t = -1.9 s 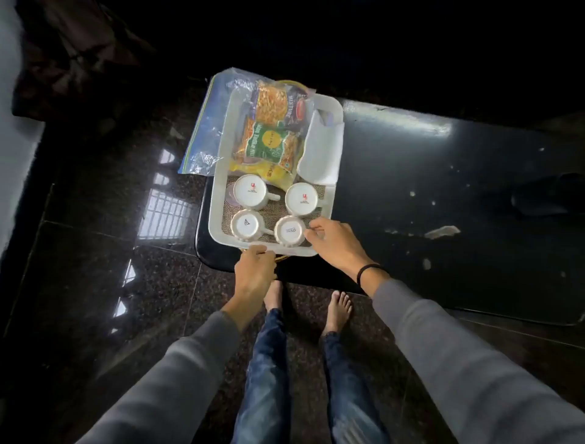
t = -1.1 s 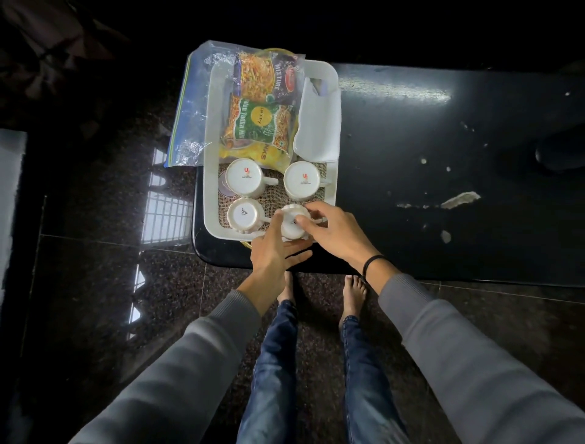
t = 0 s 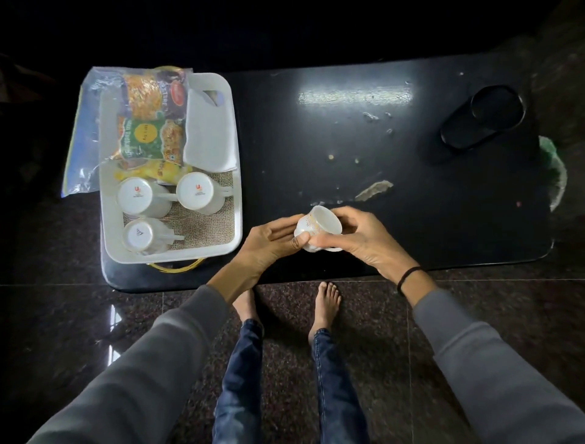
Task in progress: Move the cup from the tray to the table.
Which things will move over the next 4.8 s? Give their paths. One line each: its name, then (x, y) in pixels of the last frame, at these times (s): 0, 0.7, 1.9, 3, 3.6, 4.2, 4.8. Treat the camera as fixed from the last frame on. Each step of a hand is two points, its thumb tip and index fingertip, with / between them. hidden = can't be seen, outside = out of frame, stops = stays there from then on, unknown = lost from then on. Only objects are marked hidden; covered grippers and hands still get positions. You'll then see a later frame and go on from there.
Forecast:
small white cup with dark pattern: (147, 235) (147, 235) (162, 235) (388, 225) (384, 226) (388, 219) (411, 224)
left hand: (307, 236)/(306, 218) (294, 223)/(299, 216) (117, 220)/(134, 234) (395, 257)/(393, 206) (394, 241)/(396, 201) (358, 229)/(360, 186) (169, 213)/(178, 208)
right hand: (312, 243)/(321, 219) (292, 234)/(334, 222) (176, 234)/(172, 241) (414, 247)/(409, 252) (399, 250)/(398, 250) (376, 230)/(389, 230) (195, 213)/(190, 173)

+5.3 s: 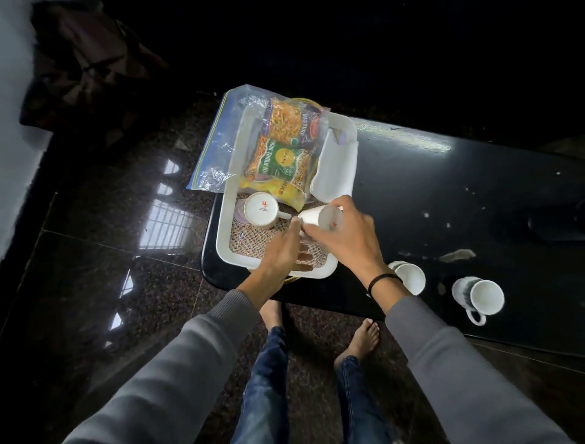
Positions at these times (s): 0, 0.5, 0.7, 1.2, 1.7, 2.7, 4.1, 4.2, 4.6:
white mug with red logo: (319, 220) (392, 219) (407, 217) (409, 222) stops
white mug with red logo: (261, 210) (261, 210) (261, 210) (261, 210) (261, 210) (262, 210) (480, 229) (485, 230) (480, 236)
left hand: (295, 220)/(310, 238) (374, 224)/(377, 221) (392, 221)/(397, 219) (397, 219)/(399, 216) (402, 211)/(390, 209) (250, 186)/(250, 202) (477, 222)/(474, 230) (475, 230)/(471, 232) (472, 241)/(483, 243)
right hand: (302, 224)/(329, 210) (412, 199)/(391, 215) (435, 204)/(419, 215) (433, 213)/(421, 218) (442, 210)/(437, 218) (265, 189)/(274, 209) (508, 227)/(512, 230) (501, 231)/(518, 231) (481, 238)/(515, 236)

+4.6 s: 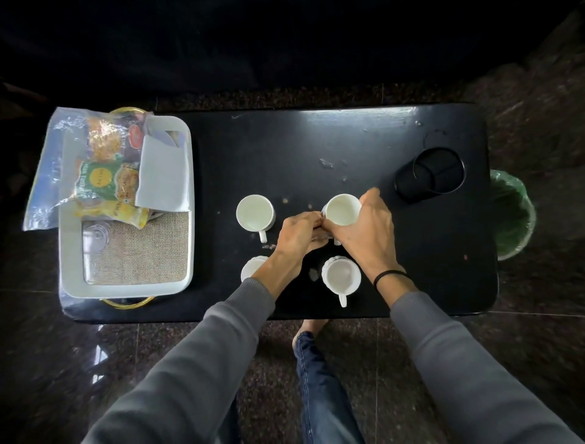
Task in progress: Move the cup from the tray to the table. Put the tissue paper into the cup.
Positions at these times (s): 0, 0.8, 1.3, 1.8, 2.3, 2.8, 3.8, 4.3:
white tissue paper: (163, 176) (163, 176) (163, 176) (167, 171) (175, 178) (200, 165) (433, 177) (441, 182)
left hand: (319, 221)/(331, 221) (290, 216)/(300, 214) (157, 209)/(171, 206) (134, 181)/(123, 177) (142, 186)/(144, 188) (155, 162)/(156, 164) (443, 192)/(440, 167) (453, 189)/(455, 184)
right hand: (318, 218)/(358, 207) (312, 217)/(339, 198) (159, 212)/(173, 192) (164, 177)/(183, 166) (178, 176)/(185, 172) (204, 159)/(212, 160) (446, 166)/(440, 173) (443, 179)/(463, 179)

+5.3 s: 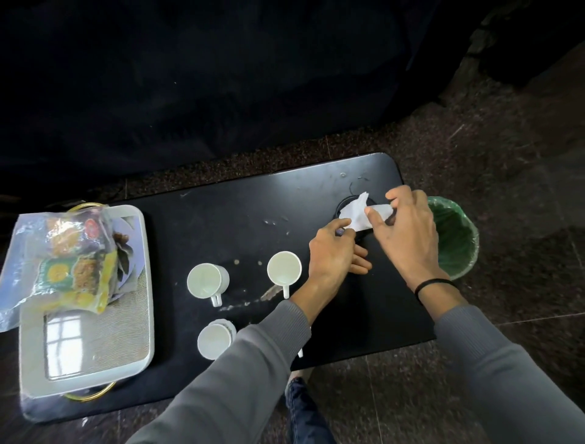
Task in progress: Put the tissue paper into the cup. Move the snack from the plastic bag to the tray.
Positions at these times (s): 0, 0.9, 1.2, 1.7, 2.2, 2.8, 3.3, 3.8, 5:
clear zip bag with blue seal: (53, 265) (53, 265) (53, 265) (49, 260) (65, 254) (24, 244) (41, 255) (38, 261) outside
green snack packet: (67, 274) (67, 274) (67, 274) hidden hidden hidden hidden hidden outside
yellow snack packet: (73, 300) (73, 300) (73, 300) (73, 300) (73, 300) (36, 307) (57, 308) (63, 308) outside
purple and orange snack packet: (75, 234) (75, 234) (75, 234) (75, 234) (75, 234) (30, 233) (37, 235) (35, 232) hidden
left hand: (349, 229)/(348, 218) (162, 278)/(172, 262) (56, 300)/(67, 283) outside outside/(9, 311) outside outside outside outside/(8, 322)
right hand: (370, 210)/(389, 197) (178, 273)/(187, 262) (74, 292)/(79, 285) outside outside outside outside outside outside

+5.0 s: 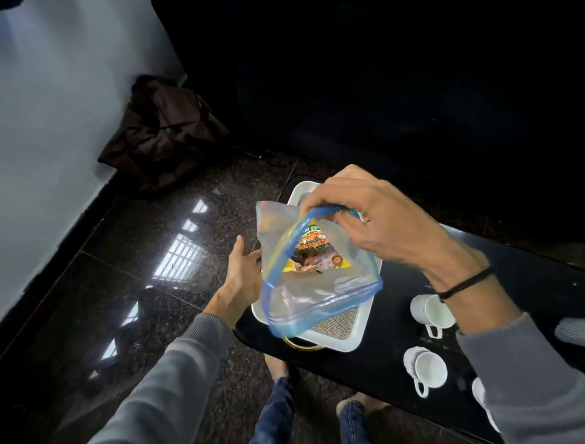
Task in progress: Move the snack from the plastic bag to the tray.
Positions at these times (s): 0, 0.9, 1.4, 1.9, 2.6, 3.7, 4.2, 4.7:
clear zip bag with blue seal: (315, 267) (333, 254) (338, 251) (333, 264) (275, 249) (315, 260) (324, 272) (308, 259)
green snack packet: (311, 240) (303, 231) (289, 240) (290, 245) (372, 216) hidden hidden (358, 227)
yellow snack packet: (315, 263) (302, 233) (297, 221) (301, 224) (241, 234) (287, 229) (298, 226) (317, 220)
purple and orange snack packet: hidden (298, 280) (303, 290) (303, 301) (240, 288) (273, 291) (281, 296) (266, 288)
left hand: (247, 237)/(271, 249) (280, 273)/(290, 255) (283, 236)/(296, 243) (271, 234)/(296, 243) (225, 253)/(239, 261) (264, 240)/(278, 251) (265, 232)/(282, 251) (245, 234)/(263, 244)
right hand: (334, 212)/(304, 212) (368, 220)/(375, 209) (363, 226)/(363, 233) (298, 245)/(301, 237) (382, 213)/(385, 213) (340, 241)/(341, 245) unknown

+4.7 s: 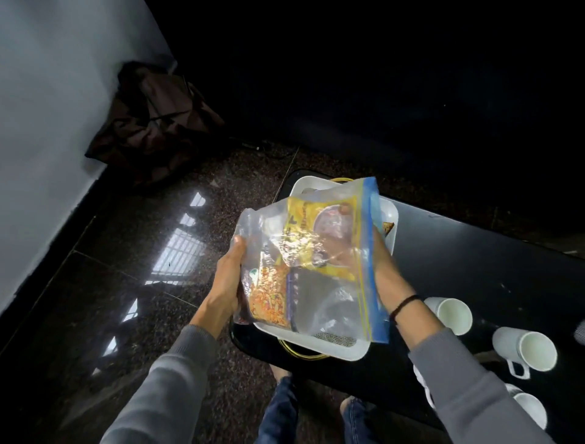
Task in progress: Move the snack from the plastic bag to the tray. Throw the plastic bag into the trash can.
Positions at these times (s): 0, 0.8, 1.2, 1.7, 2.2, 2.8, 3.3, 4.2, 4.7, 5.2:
clear zip bag with blue seal: (311, 264) (258, 259) (293, 260) (321, 266) (336, 290) (253, 272) (260, 280) (328, 315) (400, 322) (558, 412)
yellow snack packet: (324, 236) (355, 283) stops
purple and orange snack packet: (266, 294) (226, 298) (255, 295) (280, 293) (301, 299) (376, 284) (339, 328) (341, 336) (342, 344) (342, 344)
left hand: (241, 237)/(261, 246) (192, 264)/(212, 270) (224, 250)/(243, 256) (251, 236)/(273, 244) (270, 234)/(283, 243) (183, 250)/(197, 253) (188, 262)/(199, 260) (310, 269)/(324, 279) (402, 292)/(386, 257) outside/(573, 345)
right hand: (350, 220)/(348, 230) (352, 286)/(355, 278) (374, 277)/(388, 272) (347, 269)/(338, 268) (301, 292)/(309, 294) (376, 277)/(380, 273) (338, 323)/(358, 307) (317, 279)/(324, 251) (415, 281)/(414, 265) outside/(553, 350)

